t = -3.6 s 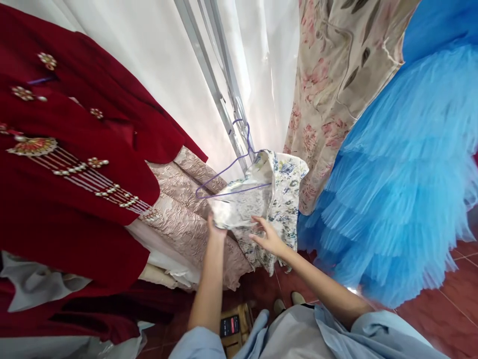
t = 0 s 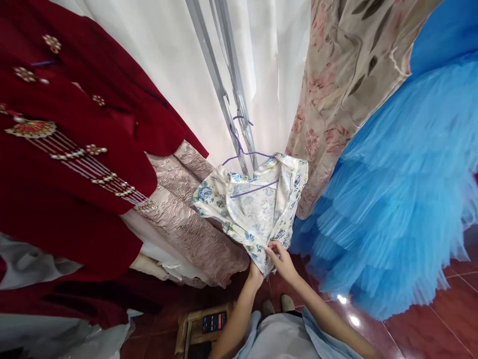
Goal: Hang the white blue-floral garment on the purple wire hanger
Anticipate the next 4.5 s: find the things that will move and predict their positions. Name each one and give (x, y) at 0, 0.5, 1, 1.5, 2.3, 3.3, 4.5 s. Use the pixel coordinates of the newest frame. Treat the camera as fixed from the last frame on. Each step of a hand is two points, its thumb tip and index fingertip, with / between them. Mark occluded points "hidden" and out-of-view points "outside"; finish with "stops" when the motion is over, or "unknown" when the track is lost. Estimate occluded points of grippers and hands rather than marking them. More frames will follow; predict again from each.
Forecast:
white blue-floral garment: (255, 207) (252, 206) (255, 211) (252, 213) (257, 217) (256, 224) (274, 231)
left hand: (252, 247)/(263, 244) (261, 261)/(262, 255) (265, 258)/(263, 252) (263, 259)/(261, 256) (222, 188)/(223, 178) (212, 211)/(218, 216) (236, 248)/(230, 255)
right hand: (269, 250)/(269, 250) (261, 250)/(261, 251) (264, 254)/(265, 258) (251, 208)/(263, 217) (242, 168)/(249, 175) (237, 246)/(240, 229) (275, 167)/(274, 170)

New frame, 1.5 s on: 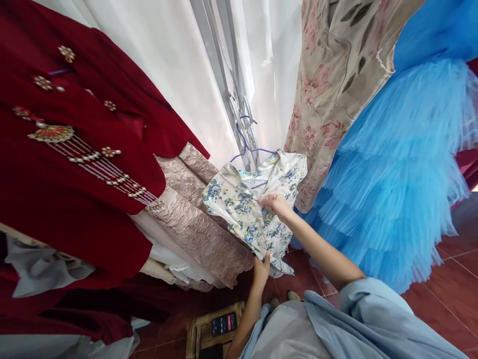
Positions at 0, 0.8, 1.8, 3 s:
white blue-floral garment: (258, 207) (267, 206) (263, 217) (282, 220)
left hand: (271, 251)/(269, 249) (233, 181)/(232, 172) (221, 207)/(226, 212) (248, 239)/(242, 246)
right hand: (258, 201)/(270, 209) (250, 161)/(256, 168) (247, 239)/(247, 224) (278, 161)/(277, 164)

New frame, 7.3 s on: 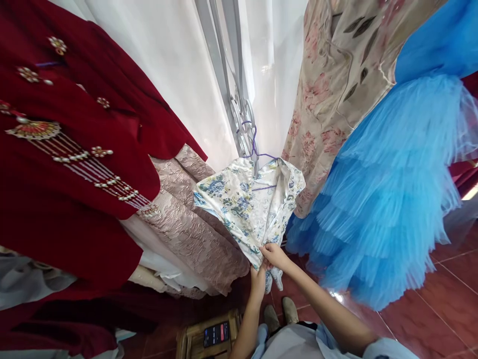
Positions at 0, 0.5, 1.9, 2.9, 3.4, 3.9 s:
white blue-floral garment: (252, 206) (252, 211) (266, 207) (268, 217) (289, 254) (307, 244)
right hand: (257, 247)/(264, 256) (262, 217)/(264, 220) (262, 171)/(266, 181) (259, 237)/(259, 225) (288, 236)/(295, 241) (339, 199)/(343, 203)

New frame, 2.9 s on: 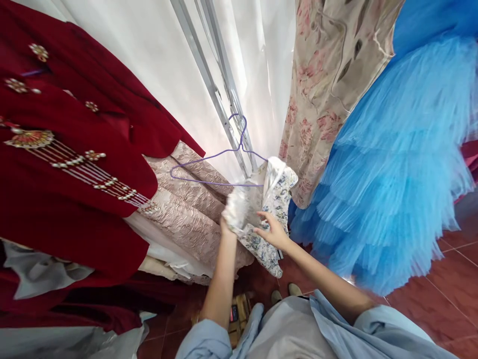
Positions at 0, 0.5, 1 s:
white blue-floral garment: (265, 209) (283, 246) (300, 235)
right hand: (256, 229)/(256, 218) (282, 228)/(289, 233) (332, 190)/(337, 194)

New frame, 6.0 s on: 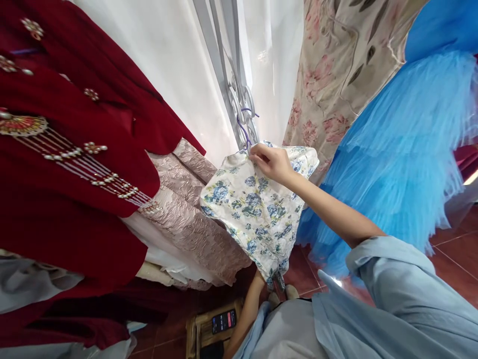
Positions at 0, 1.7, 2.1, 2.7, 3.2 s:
white blue-floral garment: (258, 207) (254, 194) (262, 211) (316, 240) (306, 216)
left hand: (274, 259)/(272, 256) (197, 146)/(198, 150) (240, 200)/(244, 206) (296, 252)/(292, 242) (267, 239)/(268, 240)
right hand: (252, 159)/(252, 161) (271, 227)/(269, 230) (256, 232)/(252, 214) (312, 213)/(314, 217) (309, 169)/(310, 171)

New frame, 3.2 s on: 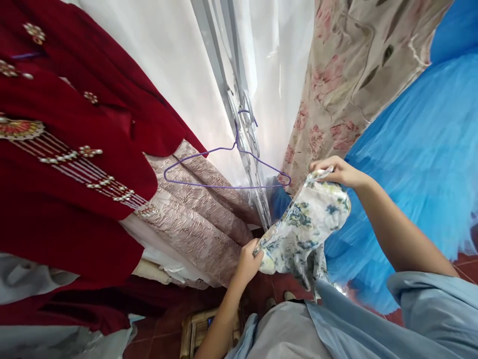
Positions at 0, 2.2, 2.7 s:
white blue-floral garment: (305, 229) (236, 239) (240, 218)
right hand: (309, 180)/(312, 181) (255, 283)/(250, 277) (282, 282)/(280, 286)

